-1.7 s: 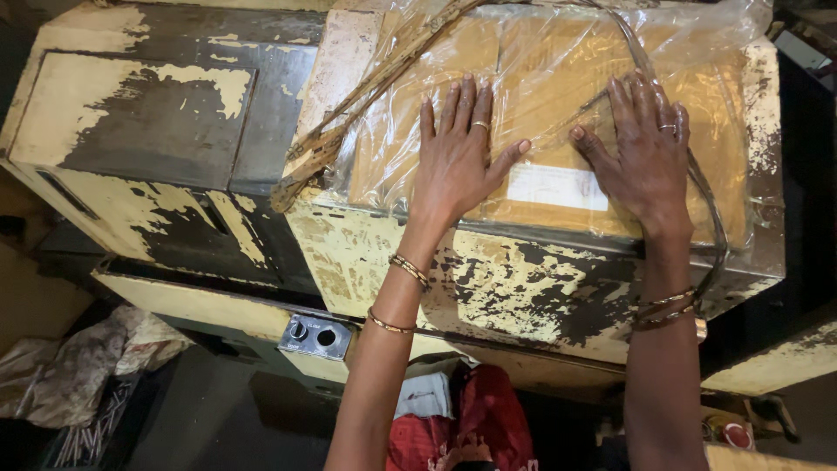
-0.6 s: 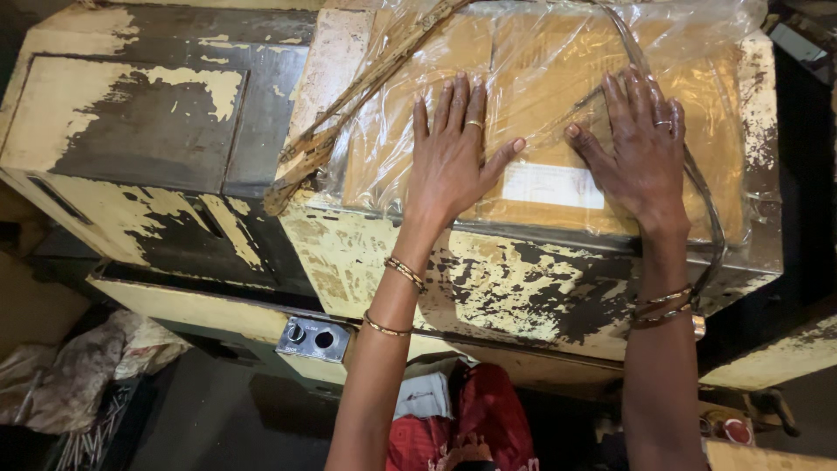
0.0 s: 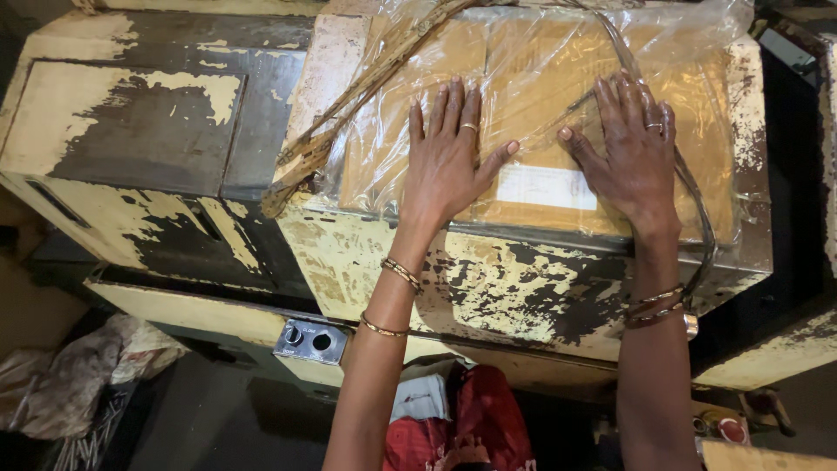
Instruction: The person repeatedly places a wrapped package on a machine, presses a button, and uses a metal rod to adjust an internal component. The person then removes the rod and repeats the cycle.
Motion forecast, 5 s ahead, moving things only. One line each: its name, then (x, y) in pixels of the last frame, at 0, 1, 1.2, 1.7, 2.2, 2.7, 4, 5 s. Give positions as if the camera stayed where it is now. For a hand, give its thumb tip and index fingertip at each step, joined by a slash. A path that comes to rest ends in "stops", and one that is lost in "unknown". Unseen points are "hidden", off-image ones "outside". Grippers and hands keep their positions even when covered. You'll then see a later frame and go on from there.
sliding machine door with plastic-wrapped cardboard cover: (539, 184) (539, 184) (539, 184) (539, 184) (539, 184) (539, 184) (539, 184) (497, 184)
left hand: (515, 144)/(467, 89) (513, 144)/(466, 90) (512, 144)/(466, 90) (514, 144)/(466, 89) (514, 144)/(465, 88) (512, 145)/(464, 87) (512, 150)/(472, 95) (670, 351)/(660, 348)
right hand: (562, 133)/(602, 81) (560, 134)/(600, 82) (561, 134)/(602, 82) (562, 132)/(601, 80) (562, 132)/(602, 79) (562, 132)/(601, 79) (594, 159)/(630, 106) outside

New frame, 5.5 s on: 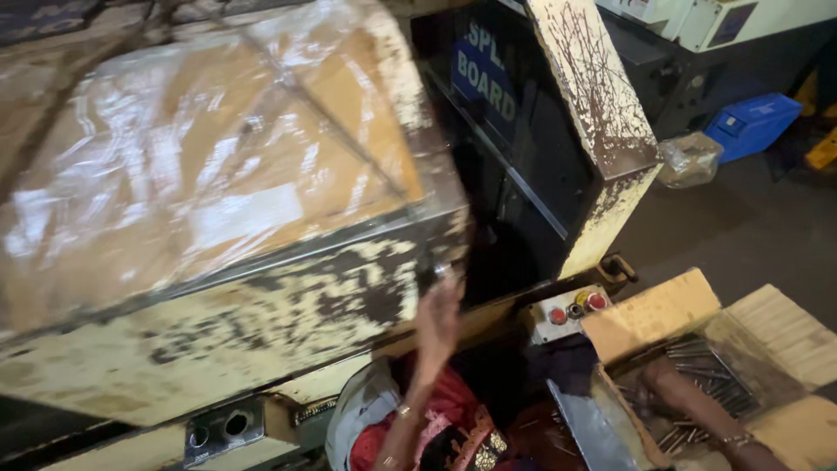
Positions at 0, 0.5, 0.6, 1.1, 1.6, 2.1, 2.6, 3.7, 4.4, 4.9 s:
sliding machine door with plastic-wrapped cardboard cover: (235, 213) (266, 203) (281, 198) (212, 224) (218, 228) (226, 222) (230, 220) (222, 223) (206, 226) (206, 226)
thin metal rod: hidden (675, 270) (687, 250) (544, 238) (420, 134) (424, 131) (429, 128) (418, 133) (421, 130) (416, 122)
black rotary switch knob: (197, 437) (197, 437) (197, 437) (197, 437) (197, 437) (197, 437) (197, 437) (197, 437) (278, 417) (275, 427)
left hand: (446, 286)/(456, 294) (359, 288)/(382, 315) (360, 286)/(374, 309) (387, 282)/(381, 291) (400, 291)/(399, 303) (400, 292)/(401, 305) (403, 293)/(407, 307) (414, 295)/(402, 300) (296, 395)/(299, 412) (300, 402)/(294, 398)
right hand: (640, 400)/(638, 388) (659, 293)/(644, 284) (644, 273)/(628, 268) (505, 236)/(504, 256) (400, 133)/(395, 138) (423, 127)/(415, 129) (422, 125)/(410, 131) (411, 123)/(406, 132) (410, 127)/(407, 130) (406, 143)/(402, 130)

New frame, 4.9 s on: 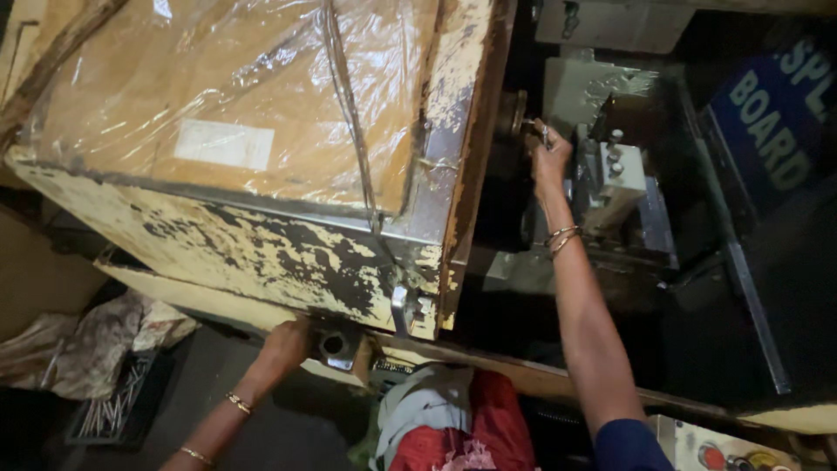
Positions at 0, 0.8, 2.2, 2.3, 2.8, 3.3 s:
sliding machine door with plastic-wrapped cardboard cover: (225, 144) (358, 152) (350, 160) (355, 159) (290, 140) (290, 140)
thin metal rod: (545, 136) (652, 336) hidden hidden hidden hidden
black rotary switch knob: (309, 335) hidden (129, 315) stops
left hand: (309, 332)/(307, 325) (361, 294)/(365, 290) (485, 329)/(474, 338) (465, 352)/(471, 351) (245, 127)/(230, 78) (231, 79)/(198, 23)
right hand: (529, 137)/(534, 120) (626, 349)/(648, 344) outside outside (355, 172)/(392, 141) (314, 57)/outside

